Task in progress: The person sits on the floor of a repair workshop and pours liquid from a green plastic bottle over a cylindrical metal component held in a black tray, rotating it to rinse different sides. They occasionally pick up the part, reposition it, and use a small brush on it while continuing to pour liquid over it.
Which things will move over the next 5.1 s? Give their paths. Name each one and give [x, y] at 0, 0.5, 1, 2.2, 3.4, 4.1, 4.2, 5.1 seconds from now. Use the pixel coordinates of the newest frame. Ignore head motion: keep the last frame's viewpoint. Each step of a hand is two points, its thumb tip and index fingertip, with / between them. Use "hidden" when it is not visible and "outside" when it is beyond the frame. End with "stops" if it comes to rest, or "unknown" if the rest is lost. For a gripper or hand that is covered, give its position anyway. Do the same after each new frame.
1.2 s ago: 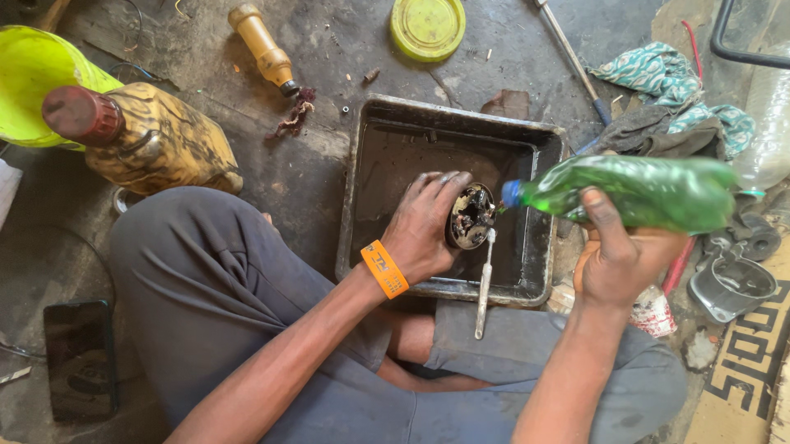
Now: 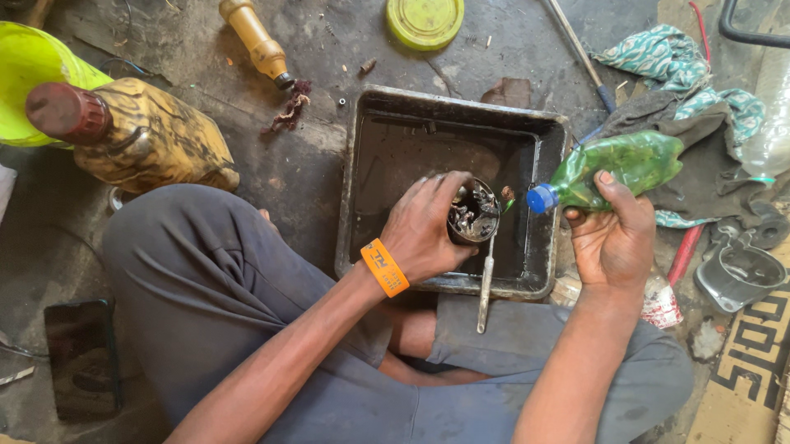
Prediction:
green plastic bottle with blue cap: [614, 170] [617, 170] [645, 179] [651, 179] [652, 184] stops
left hand: [474, 242]/[471, 177] [473, 242]/[470, 175] [472, 243]/[471, 178] [470, 252]/[483, 203] [474, 255]/[490, 203] [472, 255]/[488, 207] [472, 257]/[485, 209] [473, 253]/[472, 190]
right hand: [611, 177]/[608, 162] [613, 173]/[608, 157] [607, 173]/[647, 156] [608, 179]/[646, 160] [614, 182]/[654, 162] [612, 180]/[650, 163] [611, 182]/[649, 165] [613, 186]/[655, 169]

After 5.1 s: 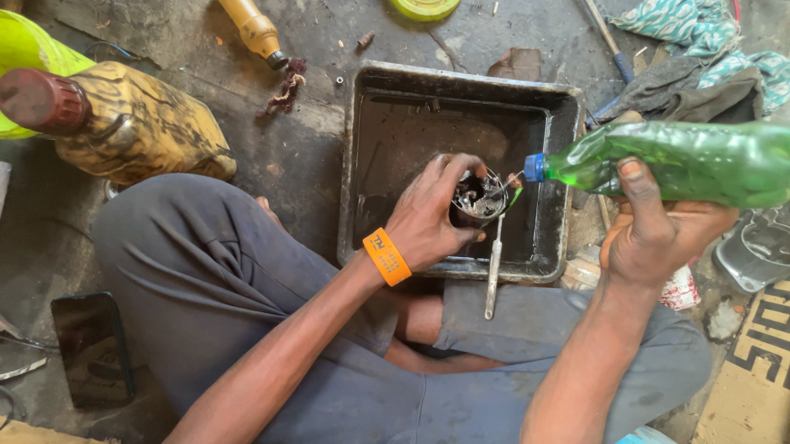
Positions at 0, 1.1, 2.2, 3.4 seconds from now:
green plastic bottle with blue cap: [669, 163] [656, 155] [673, 152] [674, 147]
cylindrical metal component with green wire: [478, 197] [479, 202] [446, 188] [446, 182]
left hand: [481, 236]/[478, 171] [475, 231]/[479, 167] [446, 168]/[444, 169] [439, 156]/[452, 172]
right hand: [629, 163]/[676, 143] [612, 149]/[663, 134] [627, 151]/[674, 123] [635, 143]/[680, 124]

